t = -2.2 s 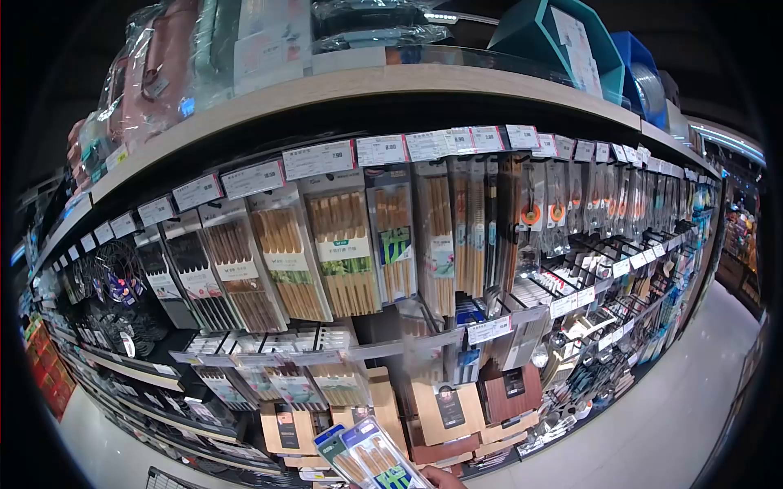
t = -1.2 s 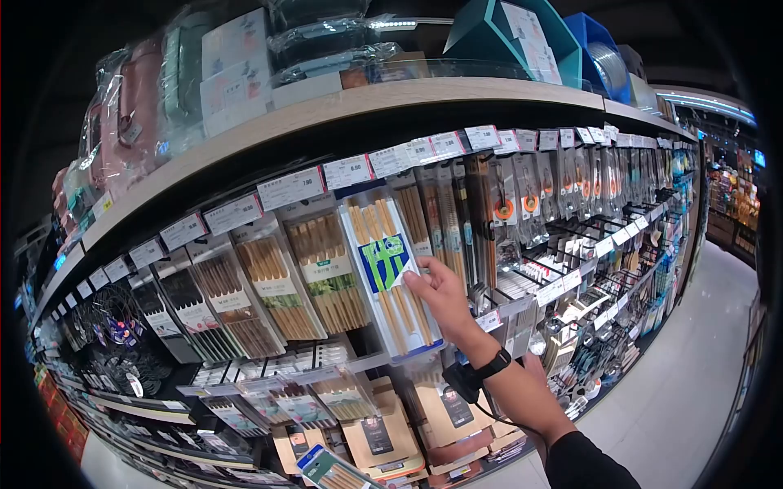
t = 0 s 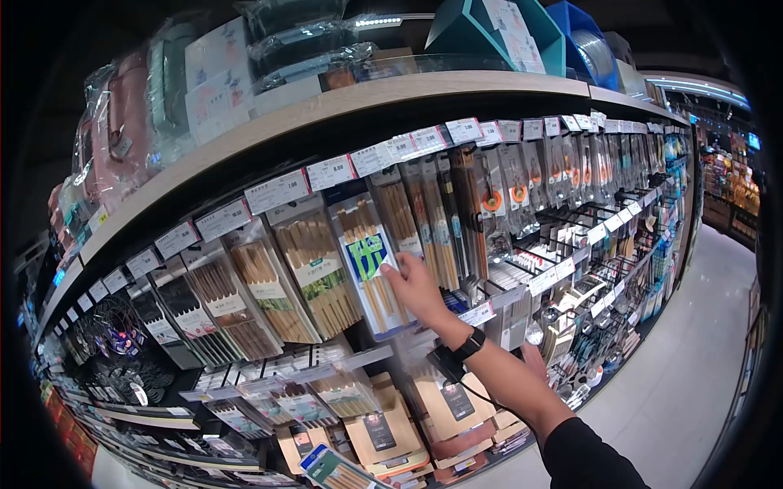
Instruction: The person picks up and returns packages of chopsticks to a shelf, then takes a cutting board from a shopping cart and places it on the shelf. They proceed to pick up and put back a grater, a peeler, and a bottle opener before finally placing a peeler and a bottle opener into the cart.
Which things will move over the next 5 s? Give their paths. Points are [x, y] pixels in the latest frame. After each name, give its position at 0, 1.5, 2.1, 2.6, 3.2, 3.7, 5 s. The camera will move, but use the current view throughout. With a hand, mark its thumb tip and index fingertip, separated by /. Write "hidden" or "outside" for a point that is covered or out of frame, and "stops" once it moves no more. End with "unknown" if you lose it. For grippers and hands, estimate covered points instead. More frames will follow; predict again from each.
dark green pack of chopsticks: hidden [365, 463] [371, 272] [365, 261] [361, 259] hidden hidden
blue pack of bamboo chopsticks: hidden [336, 483] [350, 488] outside [375, 387] [374, 269] [371, 271]

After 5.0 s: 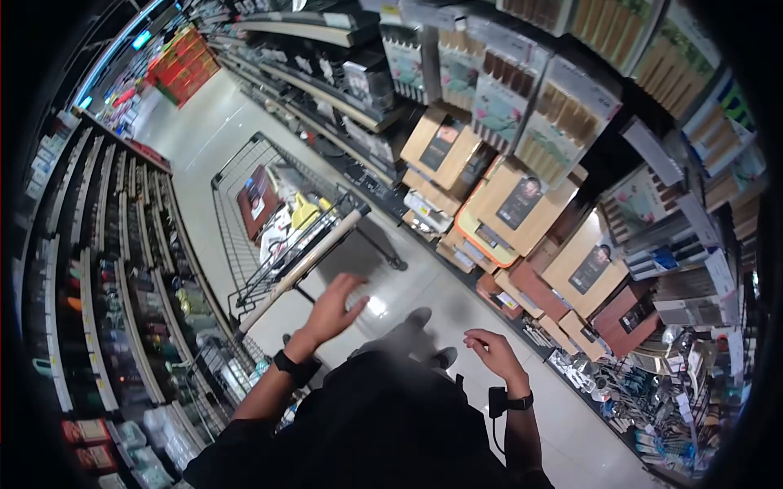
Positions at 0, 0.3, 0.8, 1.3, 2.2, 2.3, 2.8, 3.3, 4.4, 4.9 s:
lotus-print pack of dark brown chopsticks: [279, 186] [279, 186] [279, 186] [296, 185] [275, 194] [314, 212] [515, 404] [493, 429] [616, 270] [666, 214]
wire shopping cart: [284, 226] [280, 220] [264, 199] [290, 219] stops
left hand: [366, 300]/[363, 282] [288, 292]/[276, 282] [267, 280]/[269, 283] [303, 189]/[303, 202] [259, 245]/[247, 257] [288, 285]/[273, 295] [460, 418]/[462, 410] [455, 434]/[454, 423] [623, 250]/[622, 248] [664, 205]/[662, 196]
right hand: [473, 341]/[469, 333] [440, 324]/[437, 320] [434, 328]/[435, 328] [437, 379]/[436, 380] [449, 344]/[446, 340] [446, 341]/[442, 329] [515, 414]/[529, 391] [515, 432]/[521, 418] [640, 267]/[635, 262] [679, 232]/[682, 230]

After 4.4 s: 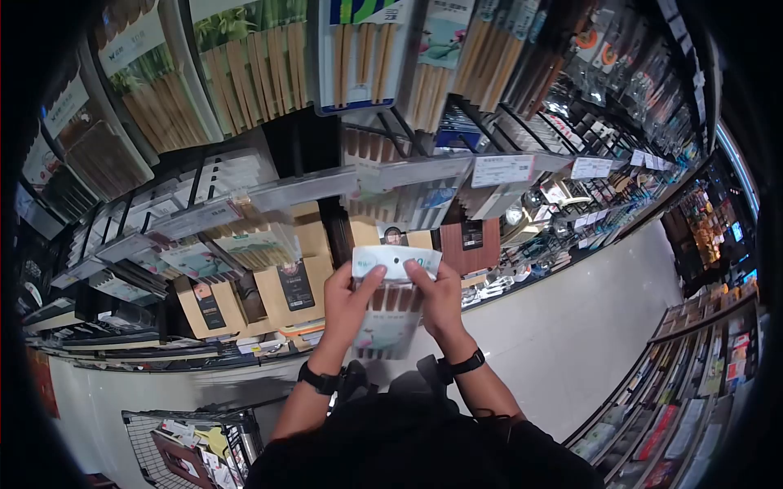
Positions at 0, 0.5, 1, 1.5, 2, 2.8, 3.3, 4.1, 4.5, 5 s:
lotus-print pack of dark brown chopsticks: [390, 302] [388, 214] [394, 215] [401, 220] [402, 210] [387, 186] [375, 182] stops
wire shopping cart: [196, 450] [196, 450] [196, 450] [196, 450] [196, 450] [196, 450] [196, 450] [196, 450] [196, 450] [216, 463]
left hand: [381, 273]/[380, 267] [377, 189]/[369, 179] [405, 180]/[396, 167] [404, 182]/[395, 165] [410, 165]/[401, 160] [376, 142]/[368, 137] [304, 204]/[365, 186] [366, 324]/[353, 315] [267, 459]/[253, 458] outside
right hand: [412, 263]/[404, 260] [419, 187]/[421, 178] [432, 198]/[441, 183] [426, 194]/[437, 177] [426, 162]/[430, 160] [411, 135]/[407, 139] [450, 215]/[428, 196] [399, 304]/[384, 296] [402, 349]/[390, 339] [412, 433]/[403, 420]

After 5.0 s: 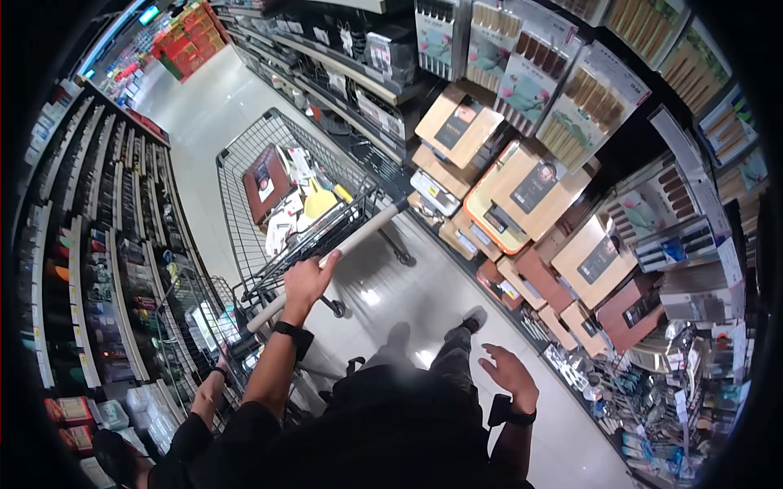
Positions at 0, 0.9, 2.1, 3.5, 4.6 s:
wire shopping cart: [297, 205] [372, 326] [407, 281] stops
reddish-brown wooden cutting board: [264, 182] [264, 182] [326, 240] [452, 371] [619, 344]
left hand: [337, 255]/[319, 275] [418, 376]/[416, 355] [364, 291]/[354, 282] unknown
right hand: [484, 361]/[488, 346] [519, 434]/[524, 422] [507, 450]/[510, 445] [569, 449]/[556, 440] [631, 382]/[616, 382]

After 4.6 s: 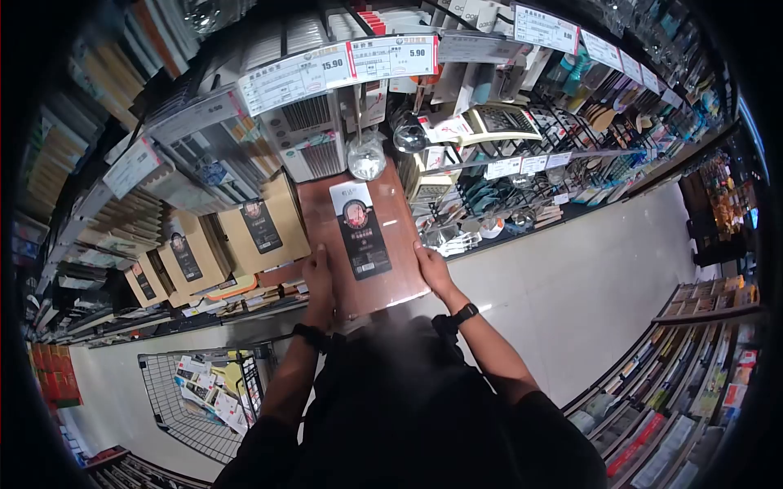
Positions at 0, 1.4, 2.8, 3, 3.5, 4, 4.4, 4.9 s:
wire shopping cart: [206, 397] [206, 397] [221, 401] [225, 403] [236, 404] [270, 405] [284, 400] [282, 396]
reddish-brown wooden cutting board: [361, 238] [352, 200] stops
left hand: [319, 244]/[327, 261] [312, 196]/[307, 190] [277, 417]/[270, 417] [286, 445]/[290, 453] [305, 434]/[309, 449] [376, 441]/[364, 448] [399, 452]/[382, 443] [373, 415]/[356, 408]
right hand: [416, 244]/[414, 256] [386, 200]/[398, 189] [494, 320]/[494, 325] [509, 340]/[512, 344] [498, 333]/[500, 337] [495, 349]/[497, 351] [499, 344]/[501, 347] [503, 351]/[506, 354]

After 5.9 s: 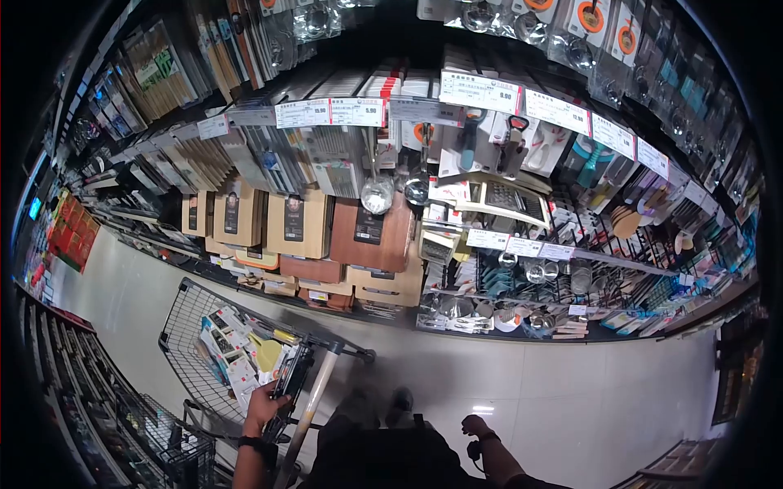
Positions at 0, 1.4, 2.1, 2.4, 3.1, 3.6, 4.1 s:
cream-framed metal grater: [212, 321] [212, 321] [212, 321] [212, 321] [205, 319] [200, 264] [447, 303]
cream-framed metal grater: [222, 340] [222, 340] [222, 340] [222, 340] [192, 333] [164, 293] [391, 317]
left hand: [289, 400]/[284, 385] [240, 390]/[240, 391] [231, 359]/[221, 360] [228, 337]/[220, 347] [205, 334]/[200, 341] [183, 330]/[177, 320] [372, 335]/[387, 332]
right hand: [460, 430]/[463, 433] [459, 422]/[459, 424] [451, 409]/[452, 412] [463, 426]/[464, 429] [456, 425]/[456, 428] [382, 329]/[377, 318] [461, 325]/[444, 311]

